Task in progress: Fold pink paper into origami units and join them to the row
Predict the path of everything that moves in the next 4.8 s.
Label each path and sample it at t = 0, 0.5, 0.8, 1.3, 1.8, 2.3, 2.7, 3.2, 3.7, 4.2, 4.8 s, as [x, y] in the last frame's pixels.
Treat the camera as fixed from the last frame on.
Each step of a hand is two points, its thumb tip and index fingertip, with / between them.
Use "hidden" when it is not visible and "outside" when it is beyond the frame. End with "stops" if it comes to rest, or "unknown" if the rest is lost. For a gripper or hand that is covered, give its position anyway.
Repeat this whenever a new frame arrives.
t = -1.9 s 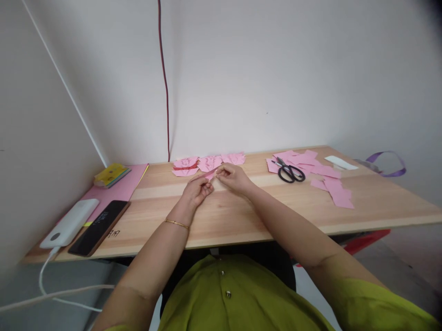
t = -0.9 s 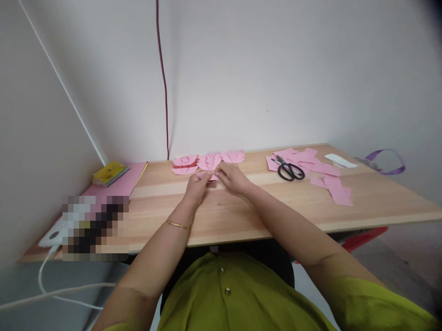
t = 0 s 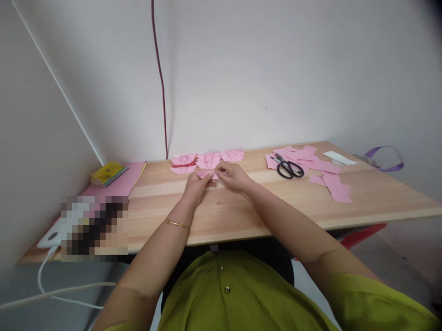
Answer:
left hand: [215, 174]/[213, 174] [214, 175]/[211, 174] [214, 175]/[211, 175] [215, 175]/[211, 176] [217, 177]/[213, 175] [212, 171]/[212, 175] [219, 176]/[215, 181] [221, 181]/[218, 183] [223, 185]/[218, 188] [214, 174]/[211, 179] [217, 179]/[214, 178]

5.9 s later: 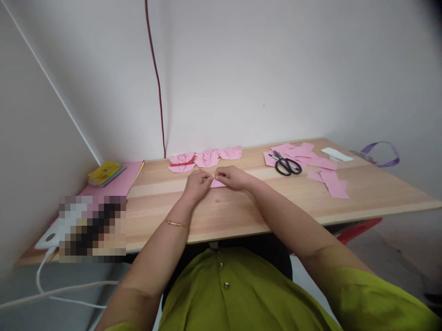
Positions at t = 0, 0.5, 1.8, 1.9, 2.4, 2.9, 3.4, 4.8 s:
left hand: [212, 178]/[213, 183] [214, 184]/[217, 186] [214, 185]/[217, 188] [215, 185]/[217, 188] [214, 189]/[222, 190] [210, 194]/[216, 193] [210, 193]/[217, 192] [212, 192]/[219, 188]
right hand: [217, 178]/[218, 181] [219, 181]/[219, 183] [228, 182]/[223, 183] [225, 186]/[220, 186] [226, 186]/[220, 186] [220, 189]/[220, 185] [225, 190]/[225, 189] [228, 188]/[230, 187]

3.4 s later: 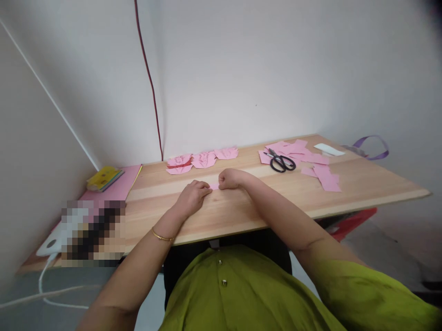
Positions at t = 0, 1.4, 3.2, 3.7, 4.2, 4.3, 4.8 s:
folded pink paper: [215, 186] [218, 184] [209, 174] [206, 172] stops
left hand: [208, 193]/[214, 192] [210, 191]/[216, 187] [210, 177]/[205, 174] [211, 174]/[207, 174] [211, 174]/[208, 173] stops
right hand: [222, 189]/[222, 189] [226, 187]/[227, 186] [215, 176]/[219, 176] [211, 173]/[214, 173] [215, 171]/[214, 171] stops

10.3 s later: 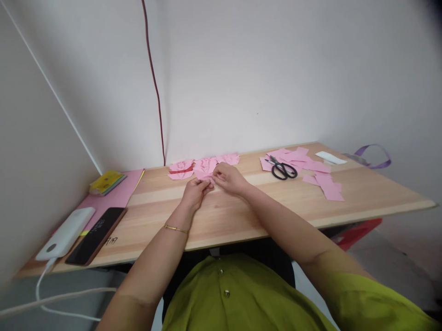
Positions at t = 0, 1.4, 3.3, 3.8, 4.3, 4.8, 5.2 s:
folded pink paper: [206, 177] [207, 181] [212, 186] [219, 195] [225, 194] stops
left hand: [212, 181]/[209, 180] [212, 180]/[209, 179] [207, 180]/[205, 177] [215, 190]/[219, 191] [219, 197]/[223, 200] stops
right hand: [214, 178]/[215, 179] [214, 180]/[214, 182] [219, 185]/[219, 188] [224, 192]/[225, 192] stops

